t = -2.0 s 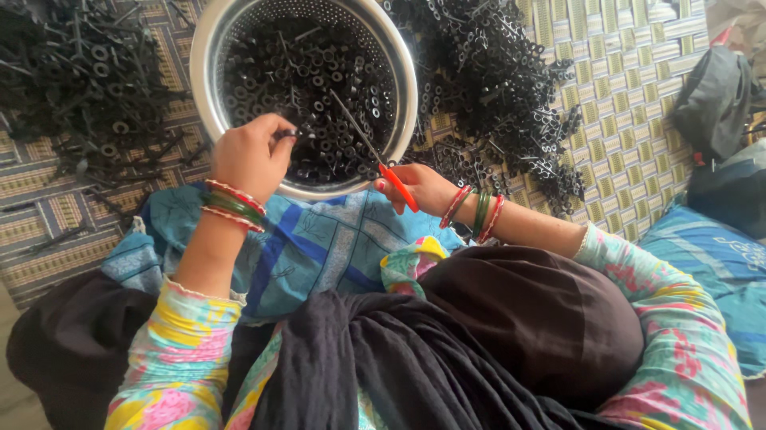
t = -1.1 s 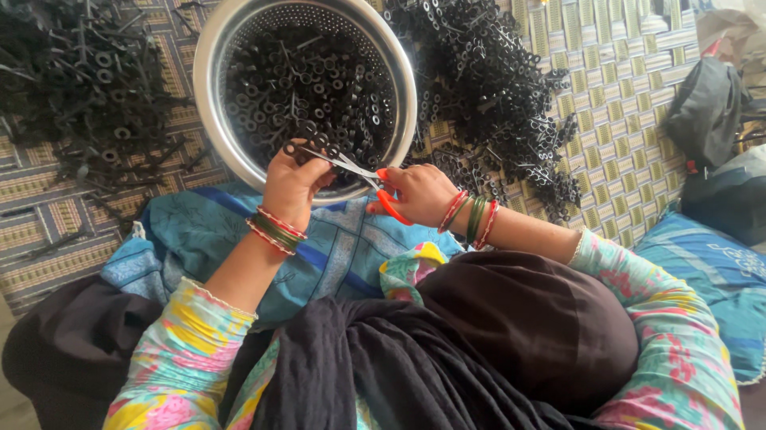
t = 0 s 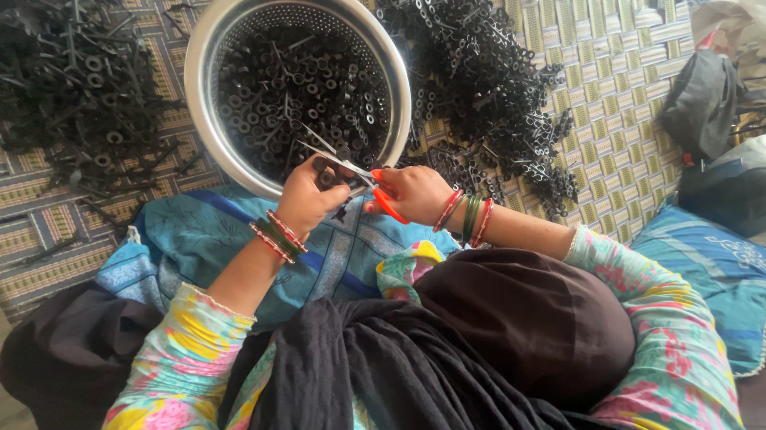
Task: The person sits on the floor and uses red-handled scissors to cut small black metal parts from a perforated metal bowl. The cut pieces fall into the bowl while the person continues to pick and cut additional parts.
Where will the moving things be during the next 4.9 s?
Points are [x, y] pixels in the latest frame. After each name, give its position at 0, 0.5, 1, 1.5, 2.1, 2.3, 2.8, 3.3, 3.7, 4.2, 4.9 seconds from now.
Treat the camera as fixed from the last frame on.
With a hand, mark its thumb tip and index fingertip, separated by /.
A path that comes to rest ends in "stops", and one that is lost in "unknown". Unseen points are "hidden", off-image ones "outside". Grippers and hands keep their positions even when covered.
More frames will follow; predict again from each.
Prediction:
red-handled scissors: [363, 176] [369, 172] [363, 181] [364, 179] [365, 176] [364, 183] [363, 184] [377, 160] [357, 159] stops
black sprig of ring parts: [332, 177] [310, 136] [328, 159] [345, 178] [348, 185] [343, 182] [345, 194] hidden hidden hidden hidden
black sprig of ring parts: hidden hidden hidden hidden hidden hidden hidden hidden [291, 142] [276, 129] [298, 132]
left hand: [354, 178]/[353, 161] [321, 141]/[320, 126] [343, 154]/[337, 147] [350, 162]/[345, 153] [352, 165]/[347, 157] [352, 157]/[351, 154] [354, 165]/[354, 165] [266, 95]/[275, 96] [307, 138]/[296, 124] [282, 130]/[264, 117] [286, 143]/[282, 115]
right hand: [364, 209]/[379, 187] [370, 194]/[385, 208] [367, 215]/[388, 205] [369, 206]/[387, 214] [366, 202]/[385, 218] [365, 204]/[385, 221] [366, 205]/[386, 218] [371, 182]/[376, 197] [370, 201]/[361, 187] [372, 200]/[373, 198] [371, 196]/[373, 199]

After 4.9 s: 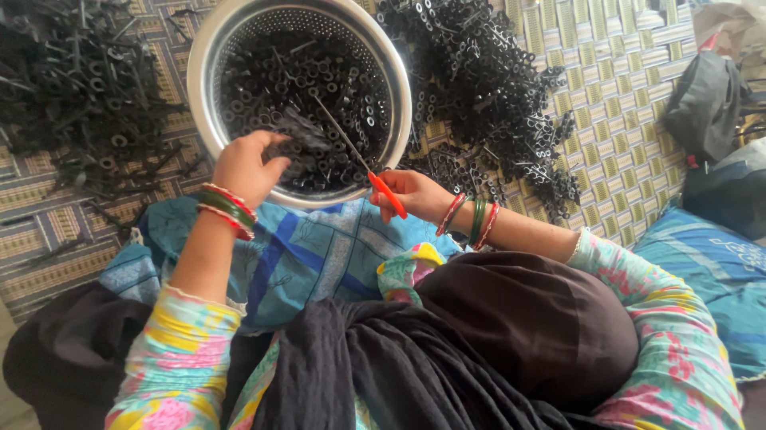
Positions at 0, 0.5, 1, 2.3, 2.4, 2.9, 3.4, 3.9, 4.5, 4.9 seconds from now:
red-handled scissors: [363, 164] [368, 169] [361, 179] [366, 178] [368, 175] [364, 187] [364, 184] [364, 179] [375, 169] [377, 170]
black sprig of ring parts: [299, 135] [293, 143] [325, 158] [326, 176] [319, 174] [322, 153] [334, 170] [346, 178] hidden hidden
left hand: [287, 145]/[283, 118] [312, 141]/[307, 122] [343, 160]/[334, 143] [347, 175]/[351, 163] [340, 163]/[345, 156] [336, 150]/[329, 147] [342, 158]/[335, 154] [352, 169]/[346, 163] [185, 66]/[229, 65] [291, 132]/[302, 103]
right hand: [372, 198]/[374, 201] [373, 204]/[386, 196] [368, 213]/[381, 180] [372, 209]/[401, 207] [372, 204]/[399, 208] [371, 217]/[380, 200] [370, 212]/[381, 210] [371, 205]/[377, 212] [377, 194]/[397, 216] [380, 197]/[397, 217]

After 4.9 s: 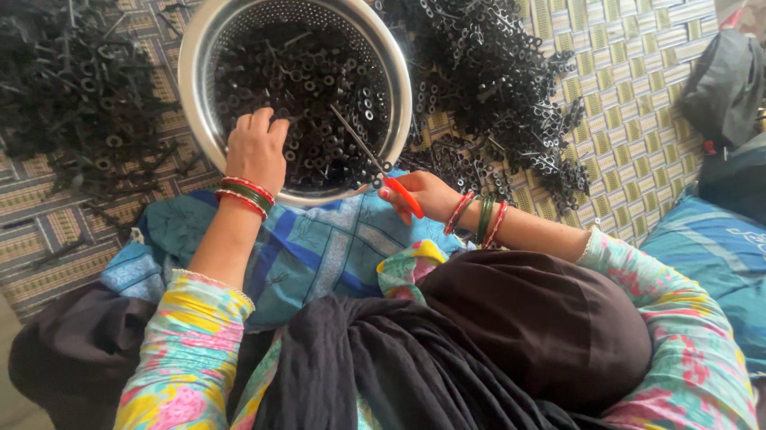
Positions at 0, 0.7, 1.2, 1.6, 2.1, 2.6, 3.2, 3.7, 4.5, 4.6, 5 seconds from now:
red-handled scissors: [377, 165] [373, 165] [368, 180] stops
black sprig of ring parts: hidden [305, 153] [309, 152] [320, 165] [321, 169] [323, 171] [328, 174] [328, 176] [317, 147] [328, 166] [329, 164]
left hand: [287, 128]/[297, 99] [303, 119]/[302, 121] [330, 154]/[313, 124] [346, 163]/[322, 134] [354, 170]/[338, 143] [353, 170]/[335, 145] [354, 175]/[341, 147] [357, 182]/[349, 157] [332, 144]/[324, 136] [343, 153]/[333, 148] [342, 157]/[336, 146]
right hand: [380, 192]/[399, 212] [378, 193]/[391, 211] [376, 216]/[401, 198] [371, 216]/[394, 198] [369, 213]/[393, 200] [371, 216]/[400, 207] [368, 216]/[394, 205] [370, 210]/[389, 195] [372, 208]/[389, 204] stops

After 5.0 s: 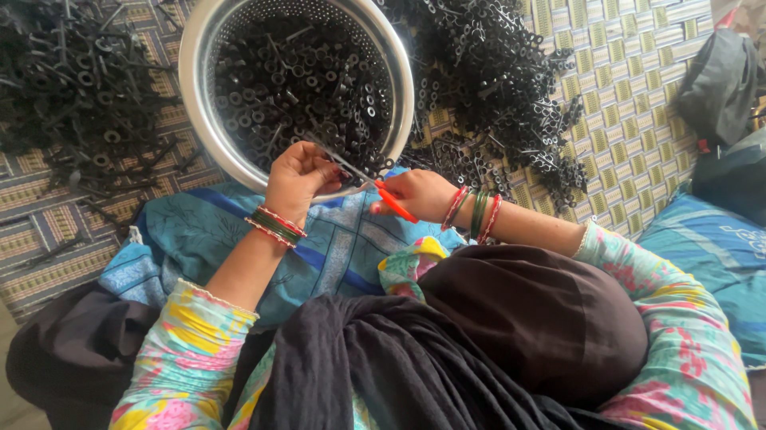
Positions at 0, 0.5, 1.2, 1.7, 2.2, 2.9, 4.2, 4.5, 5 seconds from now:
red-handled scissors: [366, 178] [366, 172] [365, 179] [373, 164] [381, 161] [371, 162] [368, 177] [368, 173] [375, 161]
black sprig of ring parts: [332, 161] [345, 167] [346, 183] [237, 101] hidden hidden hidden hidden hidden
black sprig of ring parts: hidden hidden hidden hidden hidden [291, 129] [329, 163] [337, 171] [321, 157]
left hand: [345, 154]/[339, 143] [356, 165]/[349, 145] [345, 156]/[351, 160] [213, 84]/[239, 79] [306, 119]/[277, 122] [306, 128]/[301, 110] [350, 165]/[342, 148] [359, 173]/[358, 155] [331, 149]/[332, 131]
right hand: [373, 208]/[393, 204] [375, 197]/[387, 212] [375, 200]/[387, 213] [377, 190]/[402, 211] [382, 182]/[402, 208] [375, 196]/[394, 192] [373, 210]/[397, 198] [372, 207]/[393, 191] [376, 187]/[398, 204]

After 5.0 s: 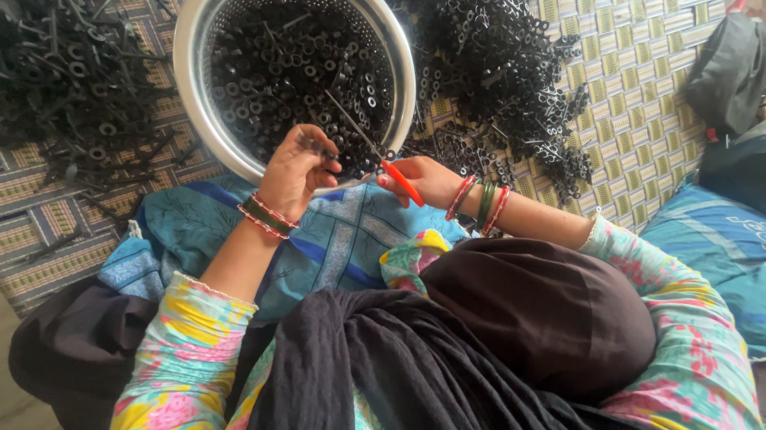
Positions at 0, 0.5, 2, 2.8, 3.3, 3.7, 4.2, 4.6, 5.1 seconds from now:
red-handled scissors: [376, 153] [369, 170] [384, 149] [383, 149] [382, 146] [378, 150] [366, 164] stops
black sprig of ring parts: hidden hidden hidden [294, 115] [322, 133] [291, 114] [321, 145] [325, 147] [337, 161]
left hand: [331, 141]/[332, 122] [347, 144]/[339, 140] [218, 52]/[228, 47] [285, 103]/[289, 96] [312, 120]/[311, 111] [315, 124]/[311, 109] [343, 145]/[333, 126] [349, 154]/[341, 134] [360, 167]/[355, 148]
right hand: [377, 179]/[399, 196] [375, 205]/[395, 195] [384, 180]/[403, 200] [383, 182]/[401, 199] [380, 179]/[398, 197] [380, 185]/[397, 186] [371, 200]/[392, 177] [372, 202]/[397, 186] [372, 197]/[399, 184]

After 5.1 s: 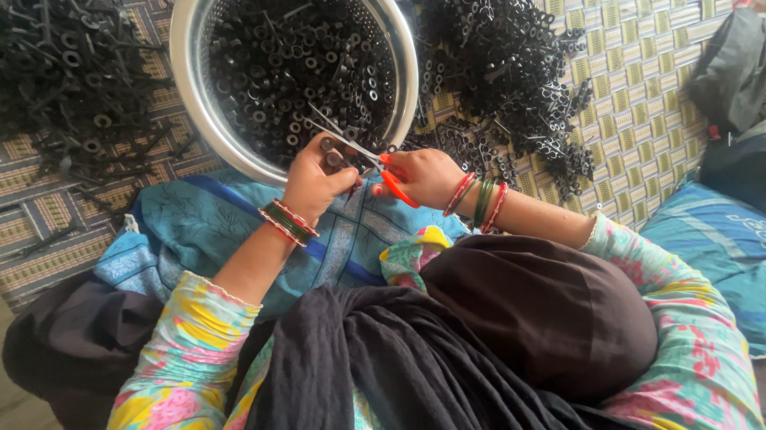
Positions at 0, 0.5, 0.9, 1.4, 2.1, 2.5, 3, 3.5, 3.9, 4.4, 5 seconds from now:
red-handled scissors: [367, 154] [375, 148] [372, 160] [371, 168] [371, 163] [386, 145] [386, 143] [379, 147] [373, 156] [369, 163] [368, 159]
black sprig of ring parts: [337, 156] [332, 145] [324, 129] [336, 143] [349, 157] hidden hidden hidden hidden hidden hidden
black sprig of ring parts: hidden hidden hidden hidden hidden hidden hidden [287, 104] [304, 119] [321, 139] [330, 151]
left hand: [362, 162]/[357, 142] [335, 141]/[336, 122] [338, 127]/[328, 119] [351, 143]/[342, 134] [356, 149]/[353, 135] [199, 53]/[225, 63] [293, 118]/[290, 70] [300, 92]/[288, 86] [326, 127]/[309, 108] [345, 145]/[331, 129] [354, 156]/[345, 135]
right hand: [373, 192]/[400, 179] [376, 174]/[396, 193] [380, 193]/[399, 189] [376, 202]/[400, 193] [377, 196]/[400, 195] [386, 172]/[397, 189] [386, 171]/[394, 185] [380, 181]/[403, 180] [377, 193]/[401, 171] [375, 200]/[396, 183] [374, 196]/[401, 180]

